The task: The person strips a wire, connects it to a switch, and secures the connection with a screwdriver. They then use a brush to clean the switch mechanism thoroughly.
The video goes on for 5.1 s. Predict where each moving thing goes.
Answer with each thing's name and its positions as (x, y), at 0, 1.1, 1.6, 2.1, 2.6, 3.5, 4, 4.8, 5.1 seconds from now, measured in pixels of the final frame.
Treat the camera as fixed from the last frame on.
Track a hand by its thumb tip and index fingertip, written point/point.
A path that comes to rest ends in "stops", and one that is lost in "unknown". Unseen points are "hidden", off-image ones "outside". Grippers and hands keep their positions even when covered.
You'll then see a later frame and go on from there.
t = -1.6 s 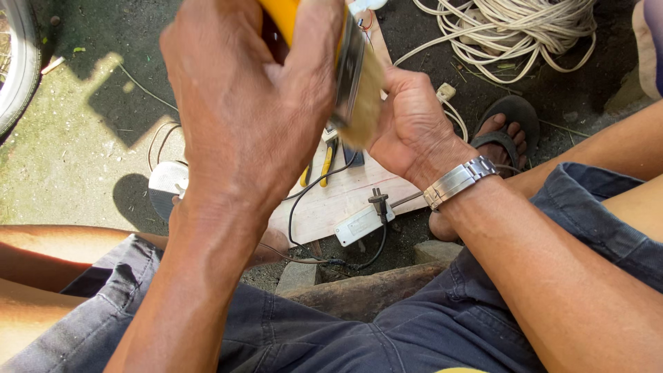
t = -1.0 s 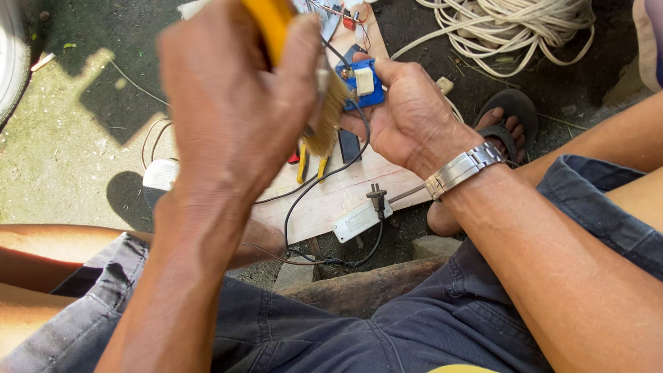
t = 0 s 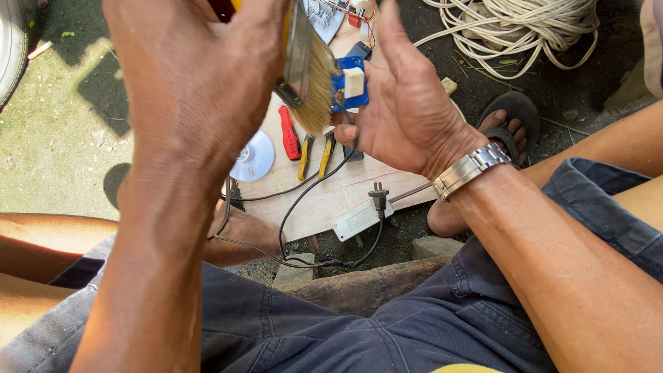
yellow-handled paintbrush: (288, 47) (256, 40) (300, 57) (300, 91) (275, 72) (286, 150) (292, 163) (276, 151) (259, 120)
blue switch with white button: (350, 84) (355, 91) (366, 113) (360, 102) (355, 98) (350, 83) (338, 72) (337, 77) (350, 84)
black power cord with plug: (282, 226) (271, 220) (270, 218) (273, 214) (273, 211) (336, 257) (337, 257) (311, 233) (232, 196)
left hand: outside/(254, 9) outside outside (269, 26)/(267, 50) outside/(247, 20) (298, 99)/(297, 127) (313, 128)/(306, 145) (292, 111)/(280, 125) (256, 71)/(259, 97)
right hand: (385, 15)/(315, 48) (371, 56)/(342, 79) (371, 85)/(351, 124) (368, 69)/(351, 81) (361, 65)/(347, 72) (356, 50)/(352, 61) (356, 41)/(341, 48) (354, 52)/(335, 57) (367, 61)/(351, 68)

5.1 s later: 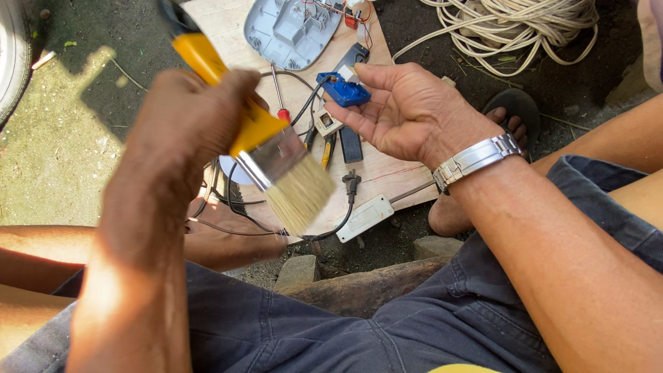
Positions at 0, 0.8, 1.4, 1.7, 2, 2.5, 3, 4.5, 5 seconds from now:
yellow-handled paintbrush: (254, 126) (222, 42) (267, 59) (240, 50) (241, 46) (245, 50) (253, 60) (231, 41) (223, 32)
blue switch with white button: (345, 88) (351, 94) (350, 110) (326, 107) (343, 110) (345, 111) (342, 112) (323, 108) (325, 100)
left hand: (249, 78)/(253, 104) outside/(197, 11) (278, 31)/(252, 23) (248, 16)/(227, 4) (220, 3)/(227, 21) (221, 9)/(234, 29) (224, 15)/(233, 32) outside outside
right hand: (361, 65)/(345, 72) (357, 75)/(333, 104) (341, 81)/(325, 90) (337, 79)/(327, 87) (341, 80)/(327, 92) (338, 83)/(329, 89) (336, 86)/(327, 94) (331, 80)/(318, 95) (335, 78)/(324, 90)

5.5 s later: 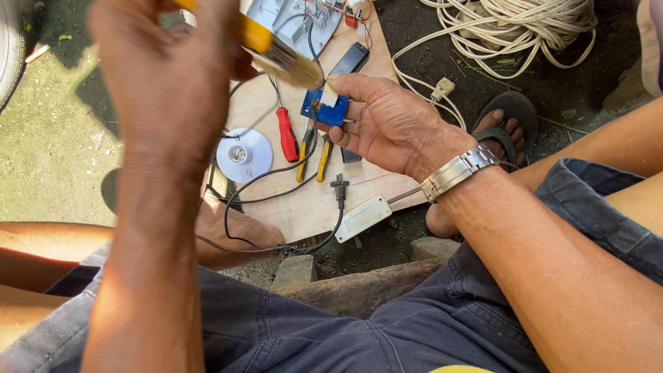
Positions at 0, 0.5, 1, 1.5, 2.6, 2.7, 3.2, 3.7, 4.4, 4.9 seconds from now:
yellow-handled paintbrush: (252, 34) (270, 58) (271, 65) (168, 21) (241, 22) (240, 45) (206, 45) (216, 40) (232, 119) (267, 123)
blue switch with white button: (325, 106) (329, 101) (324, 97) (305, 89) (317, 102) (317, 100) (313, 105) (315, 99) (312, 82) (311, 89)
black power cord with plug: (227, 209) (228, 208) (227, 207) (228, 206) (233, 206) (232, 205) (234, 204) (236, 203) (242, 205) (241, 215)
left hand: outside (272, 21)/(256, 17) (267, 16)/(256, 7) outside outside outside/(207, 10) (231, 2)/(199, 24) outside/(180, 5) (271, 107)/(261, 114) (297, 87)/(290, 101)
right hand: (334, 77)/(324, 88) (335, 78)/(329, 84) (331, 75)/(321, 77) (296, 113)/(299, 65) (301, 121)/(302, 78) (302, 124)/(304, 81) (307, 127)/(308, 85) (307, 124)/(306, 79) (304, 108)/(302, 63) (302, 115)/(301, 65)

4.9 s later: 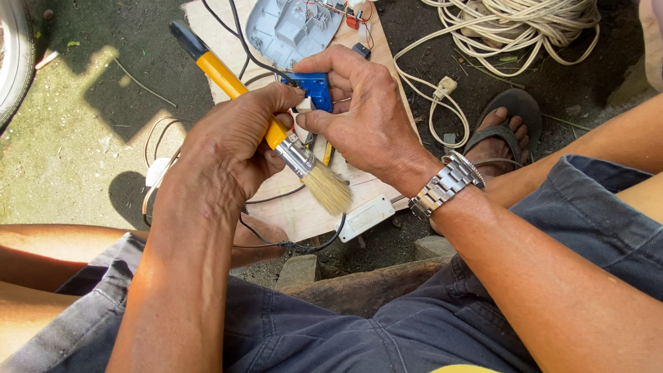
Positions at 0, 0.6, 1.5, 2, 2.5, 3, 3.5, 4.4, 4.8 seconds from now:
yellow-handled paintbrush: (267, 126) (269, 130) (272, 131) (256, 131) (286, 138) (288, 136) (291, 134) stops
blue switch with white button: (311, 92) (310, 96) (312, 97) (310, 90) (326, 84) (331, 75) stops
black power cord with plug: (242, 218) (241, 217) (244, 216) (240, 207) (262, 228) (269, 229) (273, 227) stops
left hand: (297, 90)/(290, 104) (298, 95)/(289, 105) (300, 95)/(290, 110) (279, 89)/(274, 106) (294, 87)/(312, 93) (296, 79)/(318, 90) (297, 78)/(318, 82) (296, 83)/(314, 88) (297, 82)/(320, 84)
right hand: (302, 118)/(300, 69) (302, 120)/(300, 72) (304, 123)/(304, 75) (300, 115)/(300, 65) (316, 117)/(317, 59) (324, 107)/(320, 46) (320, 108)/(316, 42) (314, 108)/(312, 48) (316, 103)/(315, 48)

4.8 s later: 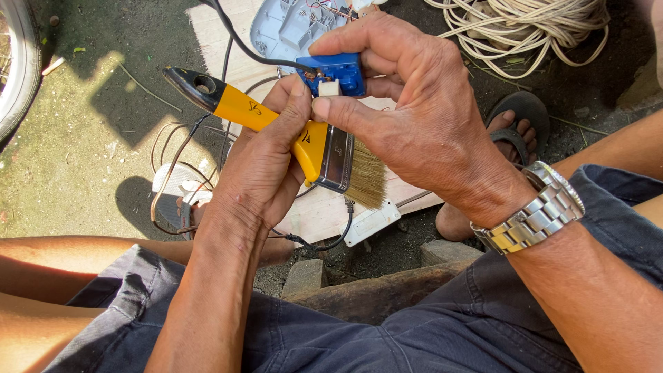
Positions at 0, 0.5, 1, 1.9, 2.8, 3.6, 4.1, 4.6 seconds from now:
yellow-handled paintbrush: (297, 137) (299, 140) (234, 121) (268, 105) (229, 40) (238, 34) (262, 35) (280, 46)
blue switch with white button: (331, 77) (335, 80) (346, 90) (330, 96) (338, 110) (331, 108) (328, 115) (337, 116)
black power cord with plug: (278, 233) (277, 238) (245, 212) (263, 241) (241, 217) stops
left hand: (299, 86)/(322, 87) (304, 85)/(316, 106) (275, 83)/(273, 102) (312, 91)/(303, 95) (219, 7)/(227, 15) (224, 6)/(225, 5) (248, 2)/(243, 1) (257, 26)/(248, 21)
right hand: (319, 108)/(318, 52) (327, 112)/(322, 49) (341, 105)/(341, 67) (326, 119)/(319, 74) (333, 124)/(331, 88) (328, 129)/(321, 91) (321, 134)/(317, 95) (319, 135)/(316, 97)

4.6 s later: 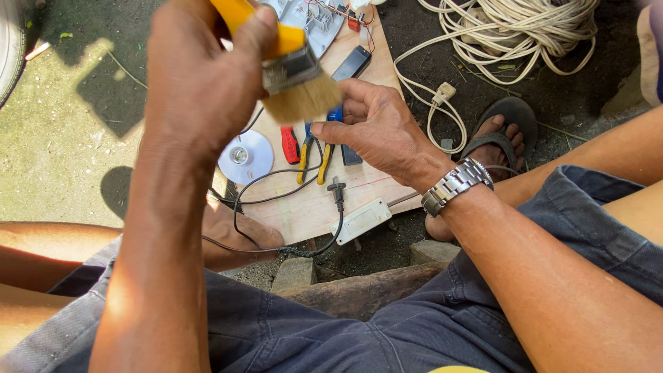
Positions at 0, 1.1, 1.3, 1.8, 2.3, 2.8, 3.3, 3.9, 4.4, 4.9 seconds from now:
yellow-handled paintbrush: (278, 44) (245, 60) (265, 36) (280, 54) (261, 54) (232, 56) (250, 40) (224, 50) (240, 54) (276, 60)
left hand: (255, 22)/(247, 17) (231, 37)/(219, 36) (242, 3)/(243, 2) (268, 17)/(252, 7) (249, 19)/(228, 7) (226, 33)/(211, 31) (233, 19)/(224, 23) (213, 6)/(207, 19) (220, 9)/(219, 15) (280, 34)/(262, 29)
right hand: (314, 132)/(312, 95) (315, 133)/(315, 98) (313, 133)/(312, 95) (312, 134)/(312, 98) (314, 131)/(317, 95) (313, 128)/(317, 92) (315, 127)/(319, 92) (331, 101)/(326, 87) (354, 81)/(330, 82) (357, 83)/(332, 85)

